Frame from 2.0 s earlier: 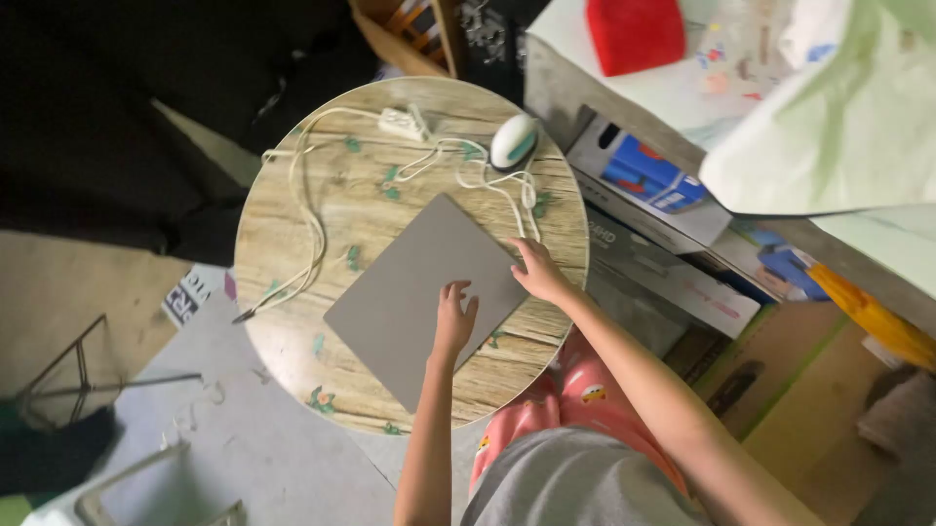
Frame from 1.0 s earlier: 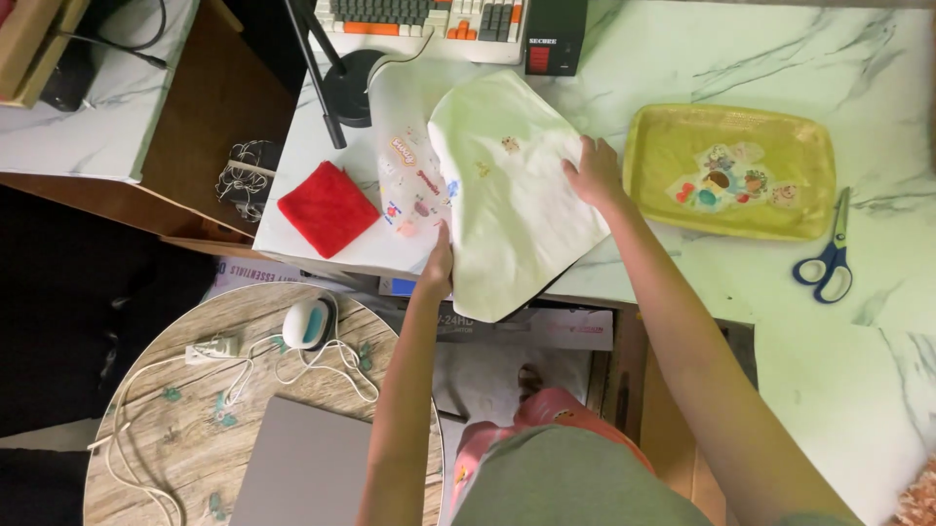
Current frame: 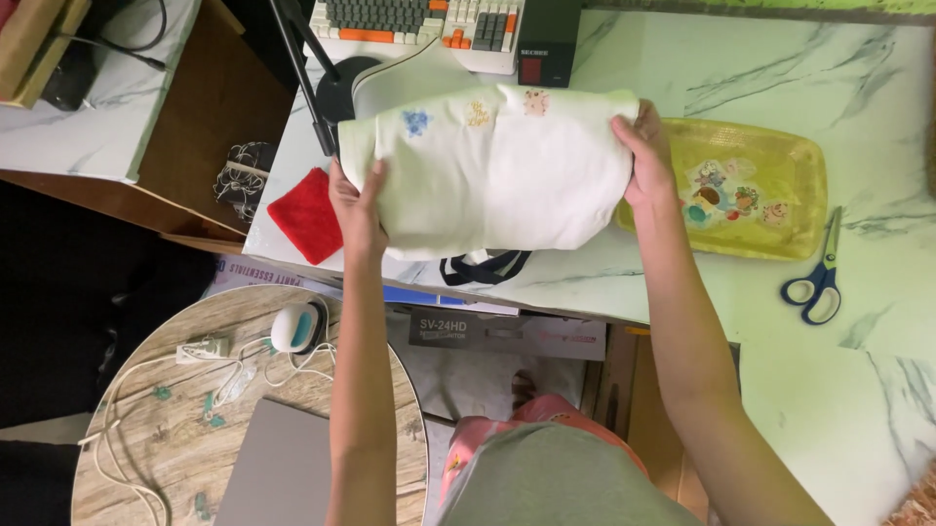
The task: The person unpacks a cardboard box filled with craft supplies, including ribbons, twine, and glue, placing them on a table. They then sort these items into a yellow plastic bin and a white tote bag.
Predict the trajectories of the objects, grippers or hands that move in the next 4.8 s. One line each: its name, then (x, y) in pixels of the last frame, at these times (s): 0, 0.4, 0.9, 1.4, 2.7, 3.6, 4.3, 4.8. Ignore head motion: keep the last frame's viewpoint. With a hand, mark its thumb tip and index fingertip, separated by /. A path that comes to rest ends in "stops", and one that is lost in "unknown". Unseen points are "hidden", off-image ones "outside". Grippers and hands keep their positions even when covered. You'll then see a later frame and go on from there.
bundle of white and black tote bags: (494, 172) (464, 143) (471, 151) (469, 84) (635, 112) (646, 71) (668, 78) (668, 78)
clear sticker sheet: (402, 82) (402, 82) (402, 82) (402, 82) (402, 82) (402, 82) (402, 82) (392, 174)
left hand: (382, 163)/(365, 145) (326, 133)/(253, 100) (324, 124)/(307, 105) (315, 92)/(299, 81) (594, 114)/(649, 145) (652, 75)/(628, 66) (573, 192)/(574, 176) (358, 239)/(319, 225)
right hand: (614, 123)/(615, 102) (613, 77)/(651, 19) (607, 83)/(609, 39) (638, 39)/outside (696, 75)/(740, 25) (767, 89)/(739, 80) (610, 185)/(612, 166) (460, 224)/(459, 191)

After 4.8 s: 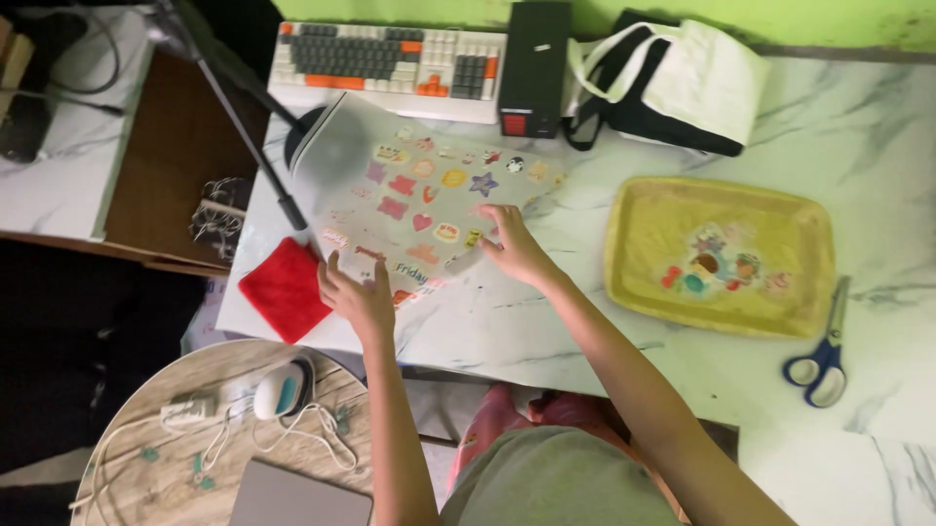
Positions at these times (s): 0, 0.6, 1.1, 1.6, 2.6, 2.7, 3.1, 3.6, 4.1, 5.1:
clear sticker sheet: (412, 197) (409, 191) (458, 198) stops
yellow plastic tray: (718, 256) (718, 256) (718, 256) (718, 256) (767, 269) (754, 276) (693, 318) (497, 396) outside (130, 492)
blue-handled scissors: (825, 351) (825, 351) (825, 351) (825, 351) (884, 354) (871, 337) (804, 361) (607, 395) (357, 487) (211, 445)
white extension cord: (149, 513) (149, 513) (149, 513) (149, 513) (149, 513) (149, 513) (149, 513) (149, 513) (149, 513) outside
left hand: (378, 263)/(339, 251) (403, 267)/(347, 239) (492, 284)/(487, 249) (672, 407)/(682, 382) (654, 280)/(639, 251) (638, 283)/(624, 255) (569, 328)/(557, 295) (414, 425)/(390, 400) outside (157, 524)/(156, 518)
right hand: (480, 242)/(479, 208) (458, 249)/(468, 206) (513, 297)/(530, 251) (680, 428)/(701, 393) (886, 328)/(878, 342) (849, 321)/(847, 329) (768, 351)/(777, 356) (586, 372)/(603, 366) (386, 452)/(397, 447) (270, 415)/(277, 410)

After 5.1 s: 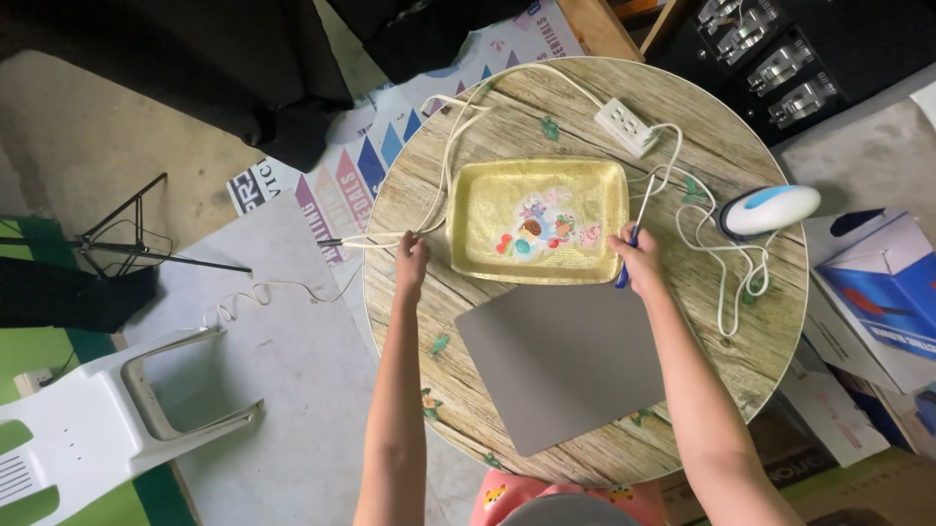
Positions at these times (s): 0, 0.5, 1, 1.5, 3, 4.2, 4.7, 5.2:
yellow plastic tray: (538, 221) (517, 165) (480, 185) (480, 185) (480, 185) hidden hidden hidden
blue-handled scissors: (632, 241) (599, 162) (547, 169) (448, 212) (506, 351) hidden hidden hidden
white extension cord: (439, 197) (425, 179) (399, 188) (399, 188) (399, 188) hidden hidden hidden
left hand: (418, 238)/(408, 229) (423, 245)/(413, 218) (438, 238)/(429, 216) (452, 258)/(435, 237) (867, 446)/(888, 424) outside outside outside
right hand: (609, 239)/(628, 242) (594, 169)/(603, 172) (544, 180)/(556, 166) (452, 226)/(456, 204) (847, 441)/(864, 409) outside outside outside

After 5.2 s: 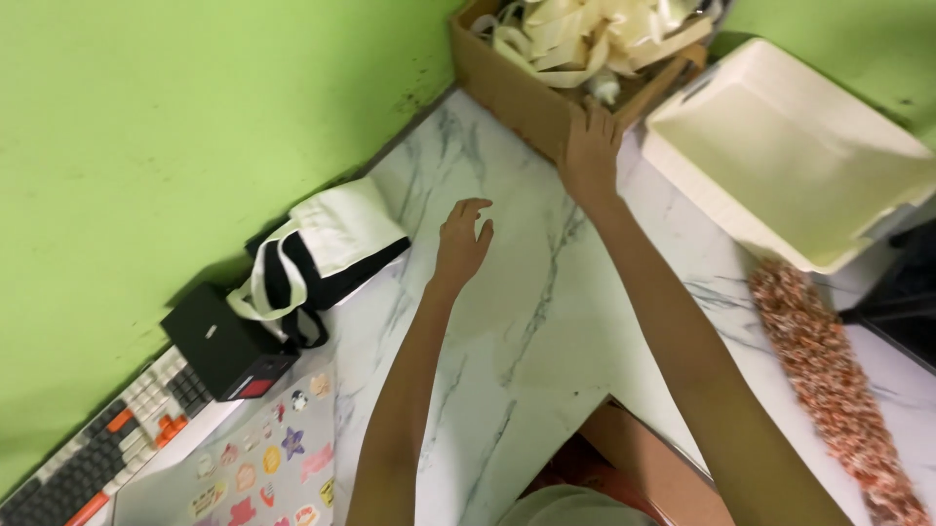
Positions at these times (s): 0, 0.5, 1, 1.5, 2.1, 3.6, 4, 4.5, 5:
cardboard box: (578, 66) (576, 52) (561, 98) (539, 166) (552, 254) (538, 249) (538, 249) (538, 249) (548, 234)
bundle of cream ribbon: (597, 32) (597, 32) (597, 32) (597, 32) (597, 32) (360, 357) (370, 355) (360, 376) (360, 376)
left hand: (489, 225)/(488, 204) (545, 164)/(539, 130) (535, 173)/(535, 152) (558, 245)/(551, 229) (611, 327)/(604, 316) (363, 386)/(300, 344) (392, 375)/(331, 341) (471, 337)/(439, 297) (531, 340)/(513, 323)
right hand: (565, 145)/(573, 102) (569, 143)/(571, 127) (585, 197)/(593, 188) (593, 249)/(620, 242) (580, 270)/(593, 188) (358, 367)/(323, 347) (405, 386)/(380, 342) (523, 291)/(538, 259) (544, 286)/(560, 257)

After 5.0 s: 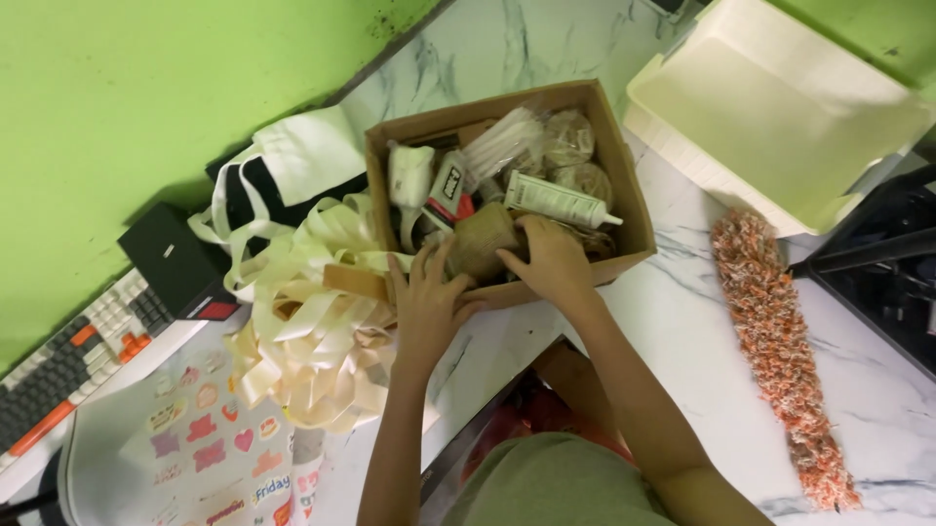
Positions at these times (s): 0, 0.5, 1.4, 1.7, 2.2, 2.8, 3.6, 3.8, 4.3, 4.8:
cardboard box: (506, 197) (503, 147) stops
burlap ribbon roll: (483, 241) (497, 187) (350, 255) (336, 273) (347, 215) (323, 229) (293, 252) stops
clear zip bag of gold pieces: hidden hidden (460, 218) (460, 218) (460, 218) (461, 200) (381, 279) (392, 286) (387, 283) (339, 325)
white square packet: (409, 175) (409, 175) (409, 175) (409, 175) (409, 175) (409, 175) (409, 175) (409, 175) (401, 154) (357, 244)
left hand: (483, 307)/(465, 289) (528, 246)/(514, 239) (403, 305)/(334, 272) (399, 278)/(335, 255) (387, 227)/(333, 218) (394, 227)/(362, 201) (417, 282)/(402, 272) (418, 289)/(399, 299) (393, 280)/(388, 277) (365, 265)/(347, 243)
right hand: (501, 253)/(520, 224) (506, 209)/(521, 164) (392, 289)/(361, 224) (378, 323)/(331, 265) (489, 195)/(496, 149) (481, 190)/(479, 180) (462, 177)/(466, 162) (459, 192)/(461, 154) (412, 169)/(417, 136) (426, 282)/(402, 269)

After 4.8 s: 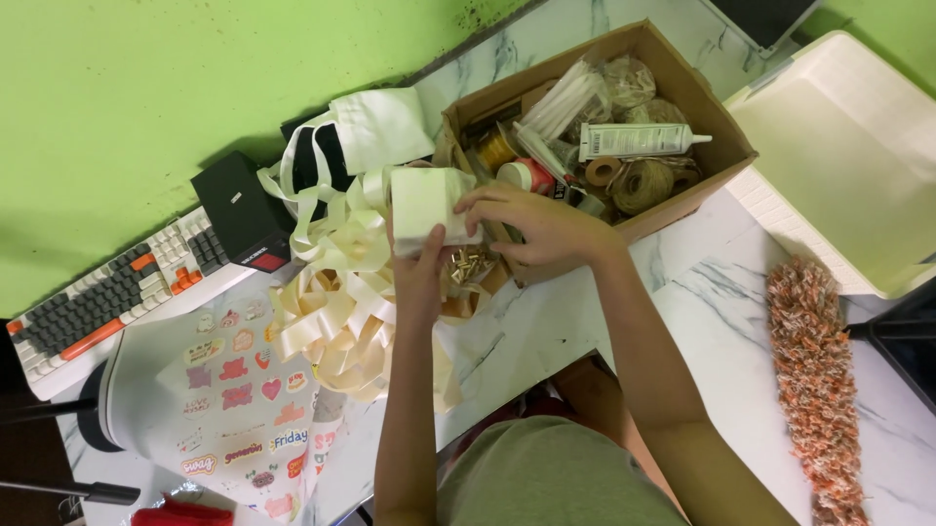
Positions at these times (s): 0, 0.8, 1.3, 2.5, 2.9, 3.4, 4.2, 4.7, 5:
white square packet: (433, 207) (448, 220) stops
red jar with white lid: (525, 178) (521, 176) (534, 159) (451, 266) (437, 261) stops
spool of gold ribbon: (496, 148) (496, 148) (496, 148) (495, 148) (496, 137) (438, 193) (371, 211) stops
B-7000 glue box: hidden hidden hidden hidden hidden hidden (465, 145) (339, 232) (343, 242)
left hand: (436, 229)/(420, 207) (441, 275)/(410, 246) (452, 254)/(448, 241) (474, 278)/(456, 236) (466, 236)/(456, 214) (429, 204)/(419, 174) (402, 208)/(402, 192) (373, 248)/(342, 221) (412, 229)/(386, 205)
right hand: (495, 253)/(477, 235) (540, 186)/(534, 152) (525, 188)/(557, 146) (498, 175)/(492, 121) (491, 157)/(503, 120) (465, 165)/(448, 140) (472, 177)/(486, 130) (445, 246)/(435, 195) (499, 196)/(498, 148)

